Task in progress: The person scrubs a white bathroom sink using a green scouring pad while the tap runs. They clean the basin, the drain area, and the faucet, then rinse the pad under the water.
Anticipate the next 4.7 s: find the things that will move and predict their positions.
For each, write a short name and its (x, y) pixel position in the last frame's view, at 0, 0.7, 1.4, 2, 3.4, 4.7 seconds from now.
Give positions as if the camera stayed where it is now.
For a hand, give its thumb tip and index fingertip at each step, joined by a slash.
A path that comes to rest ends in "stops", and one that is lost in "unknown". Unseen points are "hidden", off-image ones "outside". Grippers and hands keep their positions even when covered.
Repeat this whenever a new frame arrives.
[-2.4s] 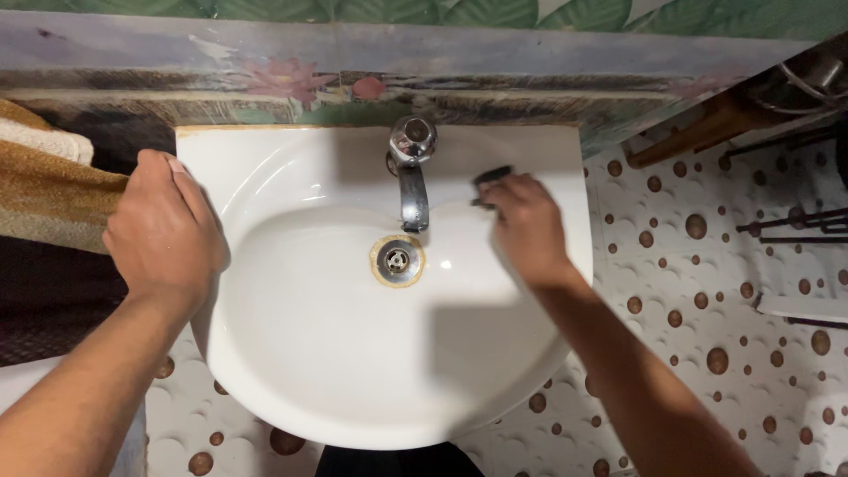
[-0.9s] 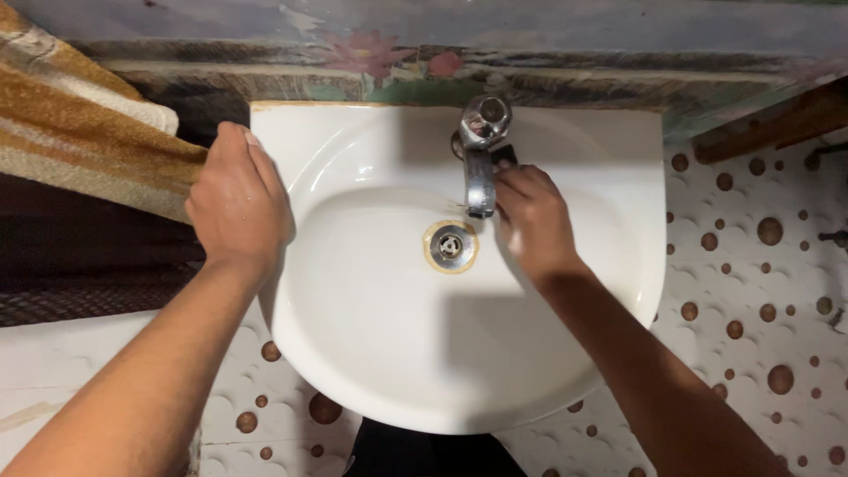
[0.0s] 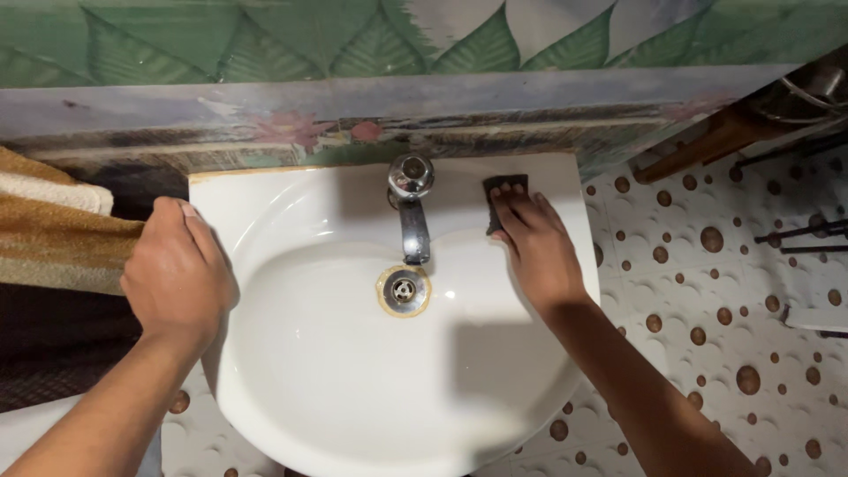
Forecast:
green scouring pad: (505, 196) (494, 181) (548, 164) (511, 159) (524, 156) (507, 160)
left hand: (190, 211)/(189, 225) (193, 212)/(190, 221) (196, 210)/(196, 223) (199, 211)/(199, 218) (258, 220)/(250, 217) (274, 226)/(265, 227)
right hand: (494, 226)/(488, 187) (508, 207)/(487, 180) (561, 173)/(544, 157) (534, 176)/(512, 157) (534, 171)/(513, 153) (520, 171)/(495, 155)

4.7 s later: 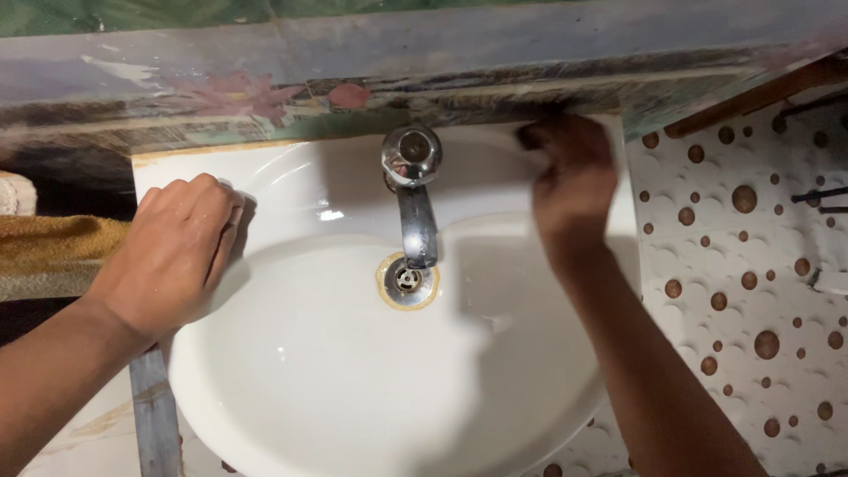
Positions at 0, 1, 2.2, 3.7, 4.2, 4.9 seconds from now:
green scouring pad: (537, 134) (583, 291) (525, 342) (533, 320) (551, 325) (430, 341)
left hand: (242, 223)/(232, 223) (228, 219)/(219, 219) (150, 315)/(135, 333) (155, 309)/(141, 327) (158, 309)/(143, 327) (133, 311)/(129, 328)
right hand: (553, 148)/(522, 128) (612, 300)/(605, 287) (521, 312)/(564, 242) (534, 289)/(570, 238) (557, 294)/(580, 240) (408, 317)/(409, 299)

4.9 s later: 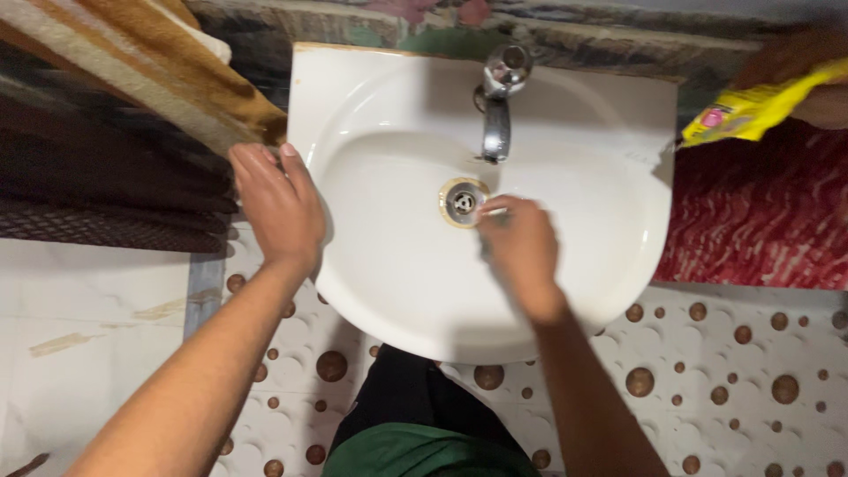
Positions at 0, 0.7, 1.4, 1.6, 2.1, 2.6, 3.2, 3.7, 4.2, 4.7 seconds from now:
green scouring pad: (490, 244) (379, 234) (380, 214) (384, 215) (389, 220) (405, 216) (453, 275) (480, 303) (474, 319) (468, 336)
left hand: (287, 148)/(276, 163) (299, 187)/(292, 189) (312, 249)/(293, 231) (308, 248)/(292, 228) (313, 247)/(303, 228) (316, 240)/(307, 223) (313, 238)/(310, 232) (301, 227)/(295, 223) stops
right hand: (478, 219)/(480, 208) (366, 223)/(363, 142) (361, 200)/(371, 127) (367, 201)/(378, 131) (373, 203)/(388, 136) (387, 194)/(410, 147) (437, 271)/(443, 254) (476, 311)/(466, 287) (472, 331)/(457, 312) (458, 351)/(458, 323)

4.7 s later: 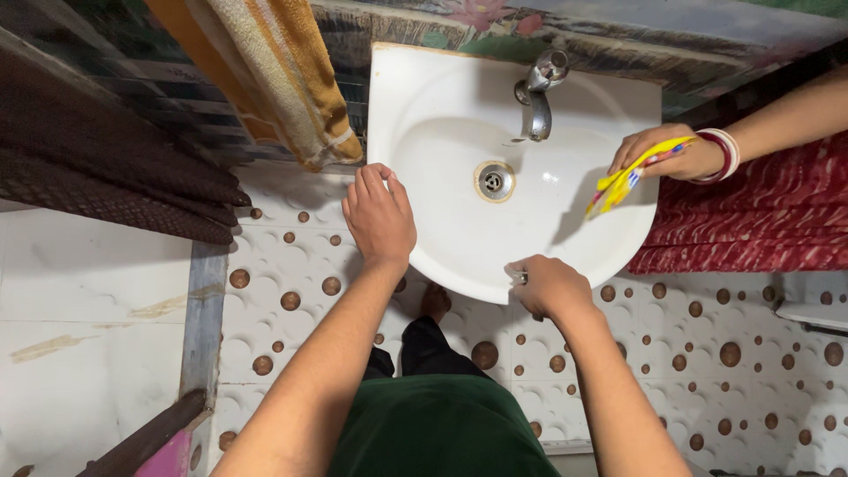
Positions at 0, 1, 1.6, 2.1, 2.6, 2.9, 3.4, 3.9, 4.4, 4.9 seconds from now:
green scouring pad: (522, 280) (570, 247) (518, 211) (519, 205) (515, 190) (515, 185) (526, 210) (670, 185) (635, 178) (615, 184)
chrome tap knob: (553, 65) (553, 65) (553, 65) (553, 65) (555, 76) (556, 77) (546, 88) stops
left hand: (393, 179)/(387, 176) (393, 178)/(387, 176) (394, 180)/(385, 178) (540, 109)/(552, 85) (558, 93)/(558, 56) (557, 93)/(578, 80) (483, 127)/(468, 98) (392, 143)/(350, 126) stops
right hand: (517, 291)/(510, 271) (552, 242)/(560, 240) (530, 194)/(515, 201) (527, 200)/(518, 191) (524, 185)/(518, 177) (522, 179)/(519, 172) (531, 199)/(525, 196) (661, 193)/(670, 169) (632, 208)/(629, 166) (596, 210)/(607, 172)

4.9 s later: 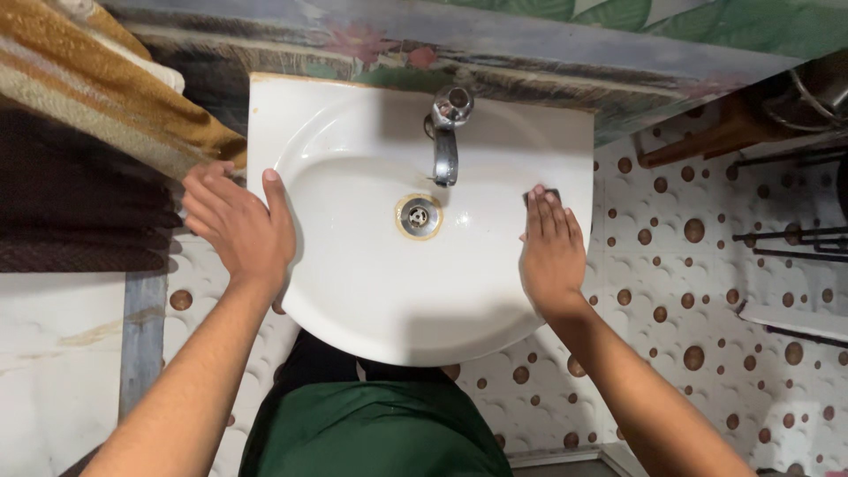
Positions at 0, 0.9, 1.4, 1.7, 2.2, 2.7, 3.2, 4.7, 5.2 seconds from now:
green scouring pad: (542, 203) (526, 182) (535, 194) (525, 185) (543, 200) (528, 158) (480, 222) (539, 192) (532, 188)
left hand: (273, 173)/(228, 165) (274, 175)/(228, 170) (275, 181)/(231, 178) (285, 184)/(229, 177) (285, 184)/(233, 183) (286, 188)/(245, 180) (292, 185)/(250, 174) unknown
right hand: (524, 230)/(533, 191) (523, 222)/(523, 181) (533, 227)/(530, 187) (525, 223)/(523, 184) (530, 230)/(534, 190) (521, 185)/(533, 143) (479, 247)/(477, 211) (536, 221)/(533, 182) (535, 218)/(532, 181)

